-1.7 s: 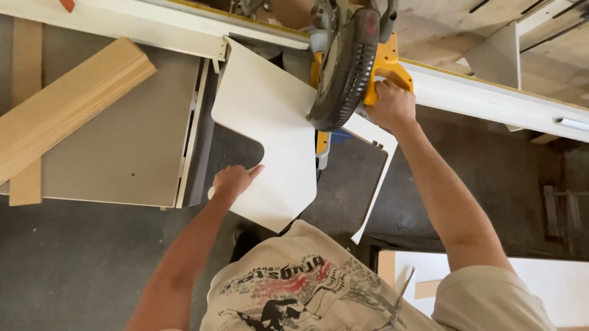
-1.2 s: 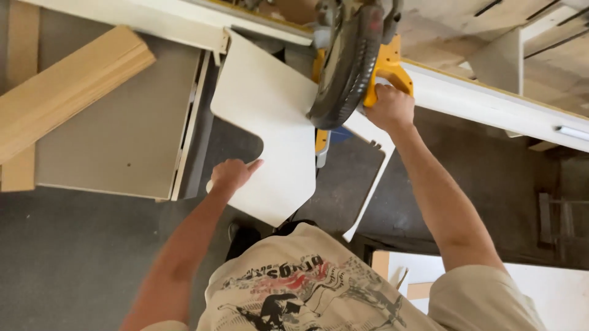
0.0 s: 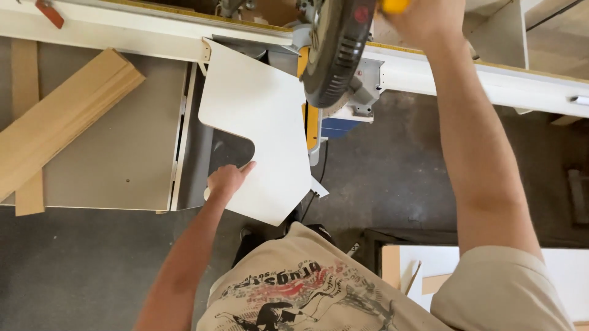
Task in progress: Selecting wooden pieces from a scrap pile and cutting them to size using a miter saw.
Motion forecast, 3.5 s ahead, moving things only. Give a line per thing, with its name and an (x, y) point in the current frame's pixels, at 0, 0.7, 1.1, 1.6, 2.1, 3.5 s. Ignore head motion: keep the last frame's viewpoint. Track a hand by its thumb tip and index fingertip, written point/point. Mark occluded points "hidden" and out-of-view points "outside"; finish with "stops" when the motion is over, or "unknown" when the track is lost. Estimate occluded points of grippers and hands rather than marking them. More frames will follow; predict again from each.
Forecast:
white notched wooden panel: (267, 131) (238, 166) (60, 238) (144, 207) (191, 147) (203, 116)
yellow and black miter saw: (341, 46) (336, 15) (336, 15) (336, 15) (336, 15) (337, 28)
left hand: (255, 163)/(235, 186) (211, 194)/(193, 221) (118, 298)/(159, 309) (70, 286)/(120, 263) (141, 192)/(130, 212) (143, 134)/(133, 158)
right hand: (381, 19)/(397, 8) outside (249, 158)/(231, 162) (247, 176)/(241, 171) (262, 137)/(265, 140) (394, 12)/outside

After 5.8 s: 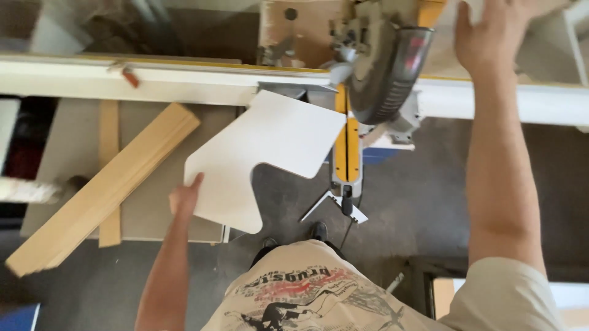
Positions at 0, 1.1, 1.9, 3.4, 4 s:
white notched wooden panel: (250, 154) (324, 220) outside outside outside
left hand: (202, 173)/(188, 194) (239, 231)/(231, 240) outside outside outside
right hand: outside (283, 273)/(298, 278) outside outside outside

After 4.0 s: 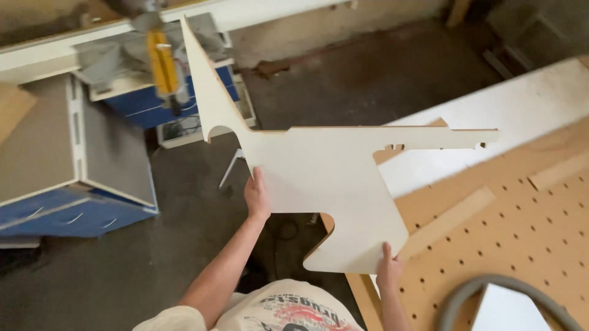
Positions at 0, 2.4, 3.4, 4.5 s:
white wooden panel with long thin arms: (327, 179) hidden (46, 124) (102, 89)
small white wood scrap: hidden (111, 117) hidden (51, 152)
right hand: (386, 244)/(386, 243) (108, 109)/(106, 110) (66, 135)/(78, 137) (123, 110)/(135, 111)

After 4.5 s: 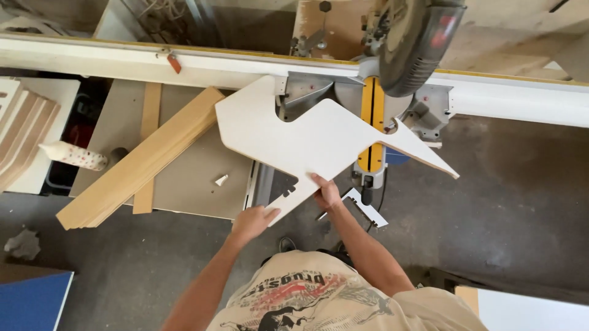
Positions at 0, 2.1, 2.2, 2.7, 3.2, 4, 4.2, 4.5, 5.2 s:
white wooden panel with long thin arms: (299, 143) (312, 146) (304, 145) (296, 151) (297, 149) (304, 139) (301, 139) stops
yellow and black miter saw: (416, 44) (423, 48) (419, 56) (418, 64) (424, 62) (429, 62) (428, 63) (427, 70) (423, 76)
left hand: (279, 213)/(263, 221) (316, 223)/(294, 224) (313, 221)/(293, 223) (313, 219)/(295, 219) (318, 221)/(297, 219) (319, 212)/(301, 208) (317, 211)/(297, 204) (317, 211)/(299, 212) (317, 213)/(300, 209)
right hand: (310, 172)/(314, 169) (490, 2)/outside (483, 19)/(484, 15) (466, 55)/(481, 45) (470, 51)/(490, 45) (478, 52)/(502, 42) (477, 55)/(499, 42) (473, 69)/(489, 55) (464, 88)/(481, 76)

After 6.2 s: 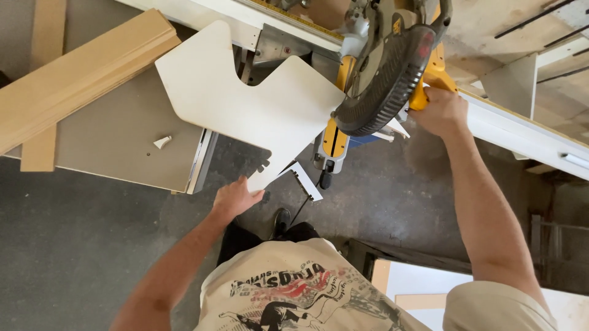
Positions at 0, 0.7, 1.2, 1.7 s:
white wooden panel with long thin arms: (252, 106) (253, 106) (252, 107) (262, 114)
yellow and black miter saw: (388, 75) (384, 74) (395, 54) (408, 31)
right hand: (406, 111)/(421, 95) (394, 120)/(407, 104) unknown

